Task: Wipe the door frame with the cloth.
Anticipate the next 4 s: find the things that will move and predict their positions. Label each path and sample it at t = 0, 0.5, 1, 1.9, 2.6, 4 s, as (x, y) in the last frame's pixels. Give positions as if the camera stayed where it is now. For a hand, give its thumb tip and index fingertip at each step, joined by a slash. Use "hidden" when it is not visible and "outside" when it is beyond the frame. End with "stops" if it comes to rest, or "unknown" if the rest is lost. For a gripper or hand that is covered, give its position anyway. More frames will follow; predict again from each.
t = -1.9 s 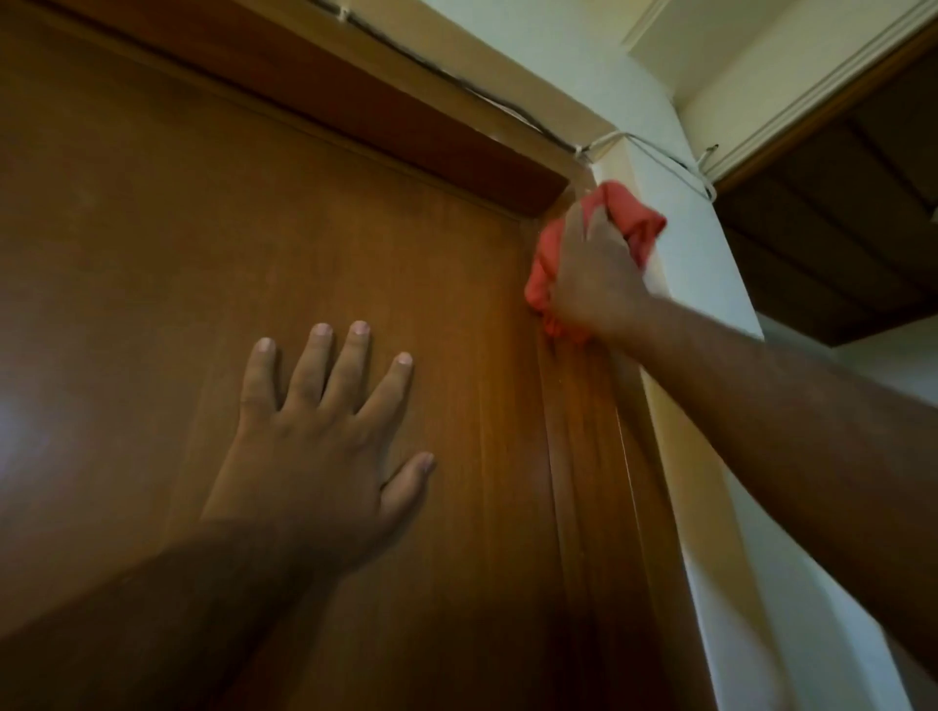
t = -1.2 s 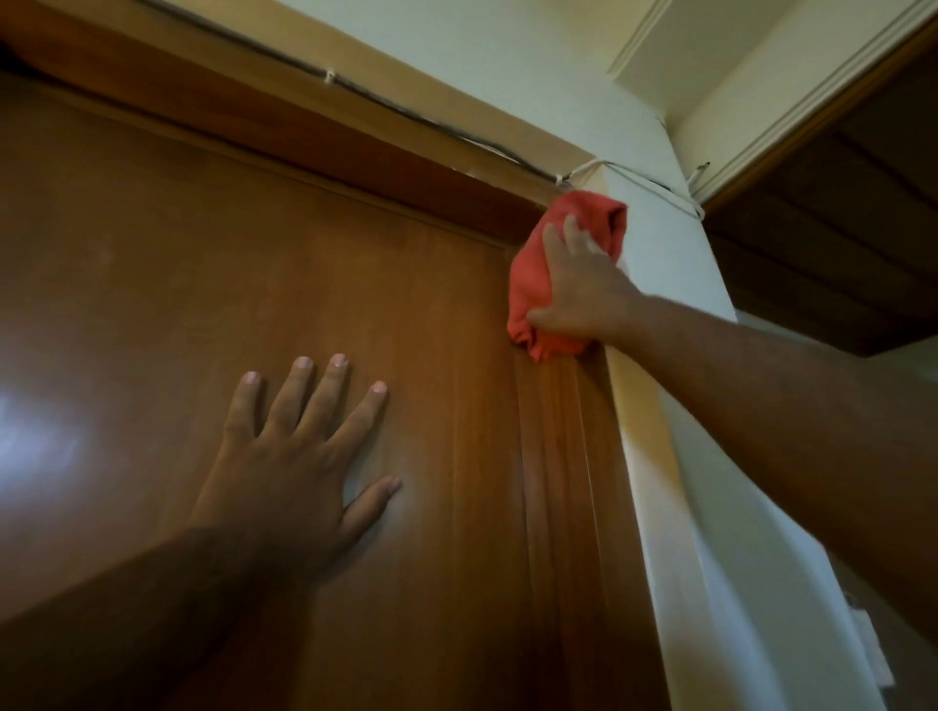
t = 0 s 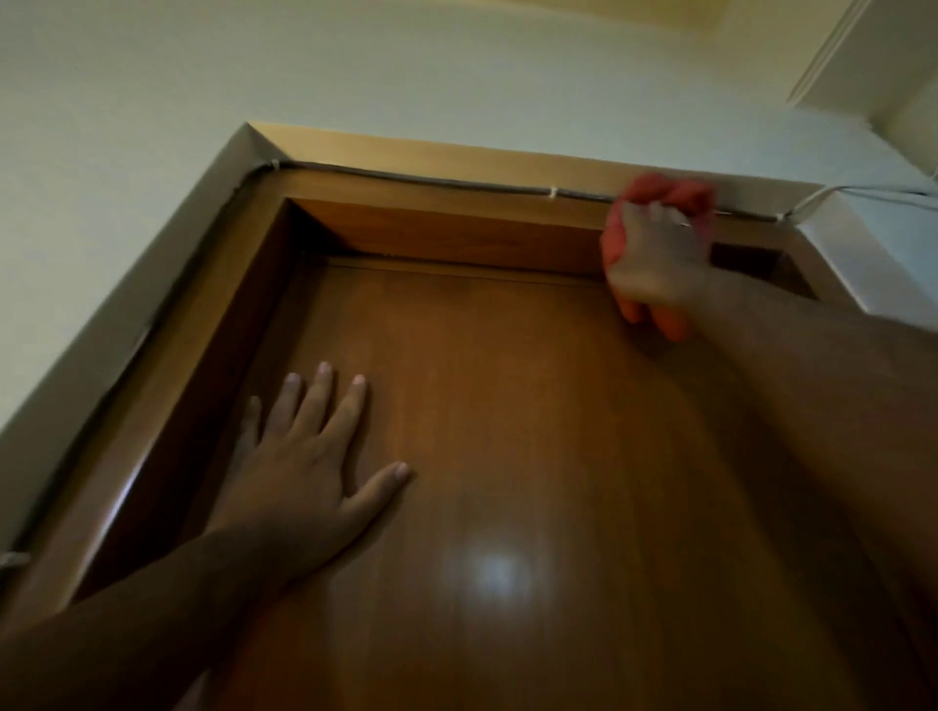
red cloth: (655, 246) (533, 208) (801, 259) outside outside hidden
left hand: (407, 462)/(361, 366) (391, 458)/(354, 368) (431, 458)/(378, 381) outside/(753, 620) outside unknown
right hand: (613, 304)/(599, 233) (521, 253)/(503, 208) (753, 321)/(775, 255) outside outside unknown

